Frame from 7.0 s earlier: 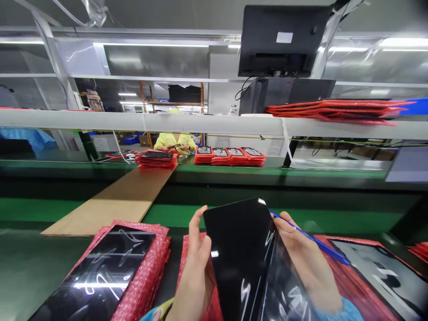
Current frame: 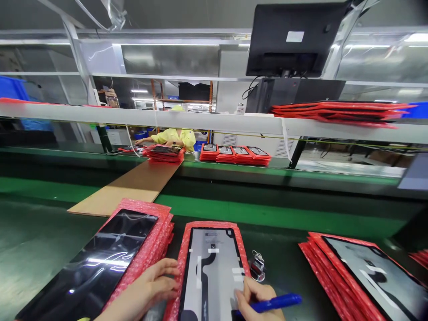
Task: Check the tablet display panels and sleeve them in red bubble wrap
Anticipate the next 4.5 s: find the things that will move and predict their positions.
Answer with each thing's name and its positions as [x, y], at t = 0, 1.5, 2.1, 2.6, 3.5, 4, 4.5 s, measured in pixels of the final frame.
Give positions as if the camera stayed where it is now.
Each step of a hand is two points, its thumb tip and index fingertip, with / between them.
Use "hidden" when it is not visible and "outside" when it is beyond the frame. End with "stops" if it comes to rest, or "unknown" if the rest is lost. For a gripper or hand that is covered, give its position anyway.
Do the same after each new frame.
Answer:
blue pen: [269, 305] [314, 264] [228, 259] [227, 262] [289, 249] [294, 263] [292, 272]
tablet display panel: [213, 275] [231, 220] [215, 226] [217, 224] [216, 227] [211, 219] [216, 219]
left hand: [179, 280]/[182, 267] [213, 202]/[208, 185] [203, 209]/[198, 196] [206, 209]/[202, 197] [198, 208]/[192, 191] [196, 207]/[183, 190] [205, 218]/[187, 197]
right hand: [232, 291]/[252, 312] [276, 228]/[276, 210] [221, 267]/[216, 273] [226, 275]/[219, 283] [265, 238]/[270, 231] [254, 239]/[248, 225] [248, 232]/[256, 246]

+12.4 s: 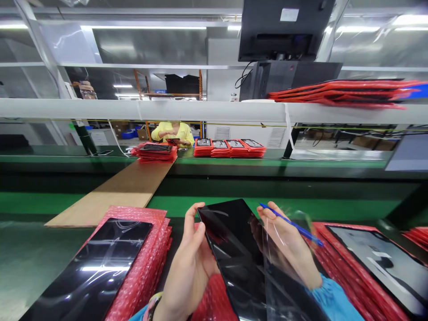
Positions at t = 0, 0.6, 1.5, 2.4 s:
blue pen: [299, 229] [304, 231] [288, 233] [287, 263]
tablet display panel: [249, 263] [243, 263] [246, 267] [216, 278]
left hand: [205, 220]/[201, 204] [203, 217]/[200, 200] [201, 214]/[200, 200] [201, 232]/[196, 226]

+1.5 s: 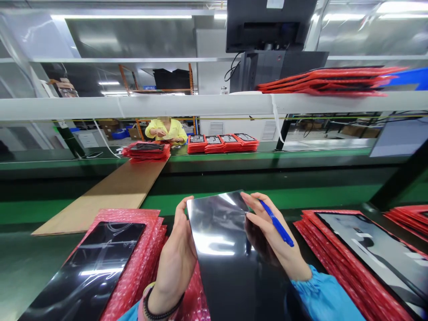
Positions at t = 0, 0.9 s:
blue pen: [276, 223] [278, 250]
tablet display panel: [235, 259] [211, 270]
left hand: [189, 211]/[190, 197] [195, 228]/[190, 222]
right hand: [249, 213]/[254, 198] [257, 240]/[254, 240]

